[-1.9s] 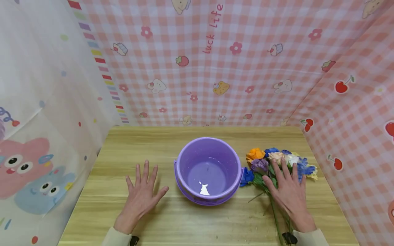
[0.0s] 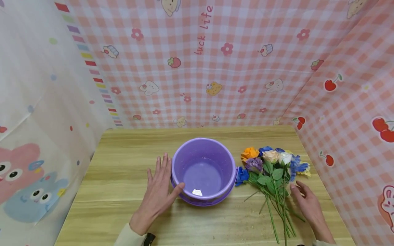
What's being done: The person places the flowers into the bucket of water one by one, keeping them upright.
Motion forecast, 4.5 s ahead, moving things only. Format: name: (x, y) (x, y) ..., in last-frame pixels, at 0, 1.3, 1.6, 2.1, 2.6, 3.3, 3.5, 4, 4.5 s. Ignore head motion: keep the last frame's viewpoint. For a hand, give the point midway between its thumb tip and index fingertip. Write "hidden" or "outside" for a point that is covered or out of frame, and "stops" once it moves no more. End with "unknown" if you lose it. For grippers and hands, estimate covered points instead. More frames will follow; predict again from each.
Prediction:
white rose: (285, 159) (284, 158) (284, 157) (297, 148) (305, 142) (298, 135) (300, 132) (298, 123) (287, 126)
peach rose: (270, 156) (270, 156) (270, 156) (265, 152) (266, 146) (259, 142) (265, 141) (262, 129) (246, 141)
right hand: (289, 179) (278, 190) (279, 189) (287, 181) (288, 175) (281, 169) (279, 164) (274, 156) (267, 158)

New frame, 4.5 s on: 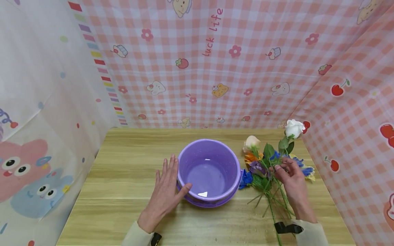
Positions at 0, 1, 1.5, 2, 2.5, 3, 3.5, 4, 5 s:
white rose: (294, 129) (242, 147) (235, 150) (235, 150) (235, 150) (239, 145) (247, 131) (258, 123) (257, 96)
peach rose: (251, 143) hidden hidden hidden hidden hidden (231, 142) (232, 147) (232, 147)
right hand: (272, 161) (254, 175) (257, 184) (255, 194) (253, 195) (255, 191) (259, 182) (260, 176) (255, 156)

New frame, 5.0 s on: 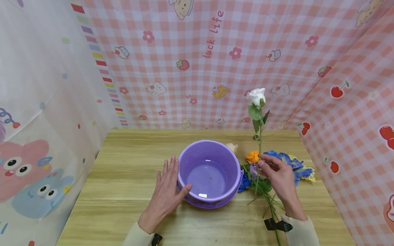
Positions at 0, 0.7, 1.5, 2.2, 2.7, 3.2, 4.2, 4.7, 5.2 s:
white rose: (257, 98) (249, 74) (211, 89) (183, 111) (173, 125) (177, 123) (184, 126) stops
right hand: (255, 157) (242, 144) (219, 153) (210, 165) (208, 169) (208, 167) (206, 164) (222, 162) (248, 161)

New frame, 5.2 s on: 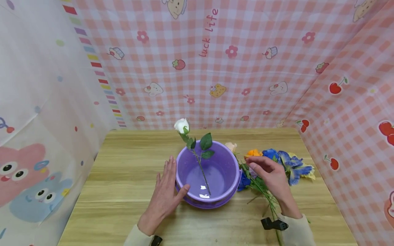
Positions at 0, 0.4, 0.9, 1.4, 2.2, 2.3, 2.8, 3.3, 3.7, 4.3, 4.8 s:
peach rose: (231, 147) (231, 147) (231, 147) (231, 147) (231, 148) (231, 147) (234, 141) (239, 131) (242, 123) (242, 108) (242, 94)
right hand: (246, 160) (256, 168) (252, 173) (251, 178) (252, 181) (252, 181) (253, 177) (254, 171) (253, 166) (249, 158) (243, 151)

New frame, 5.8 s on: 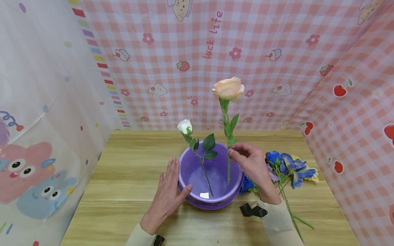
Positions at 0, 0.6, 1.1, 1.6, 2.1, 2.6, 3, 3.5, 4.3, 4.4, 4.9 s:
peach rose: (228, 90) (215, 100) (207, 111) (203, 117) (198, 119) (198, 122) (205, 131) (204, 135) stops
right hand: (227, 149) (217, 156) (213, 163) (211, 166) (209, 165) (209, 168) (209, 168) (210, 161) (236, 160) (241, 160) (262, 163)

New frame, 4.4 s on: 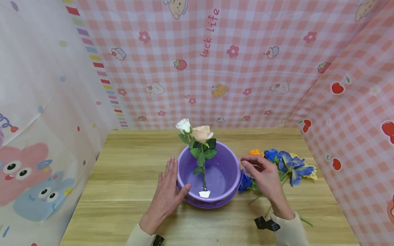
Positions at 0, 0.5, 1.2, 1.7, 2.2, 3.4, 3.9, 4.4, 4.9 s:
blue rose: (272, 155) (272, 155) (272, 155) (272, 155) (272, 155) (274, 149) (276, 138) (277, 127) (285, 115)
right hand: (240, 159) (260, 161) (275, 170) (278, 181) (280, 185) (282, 182) (283, 174) (283, 168) (283, 163)

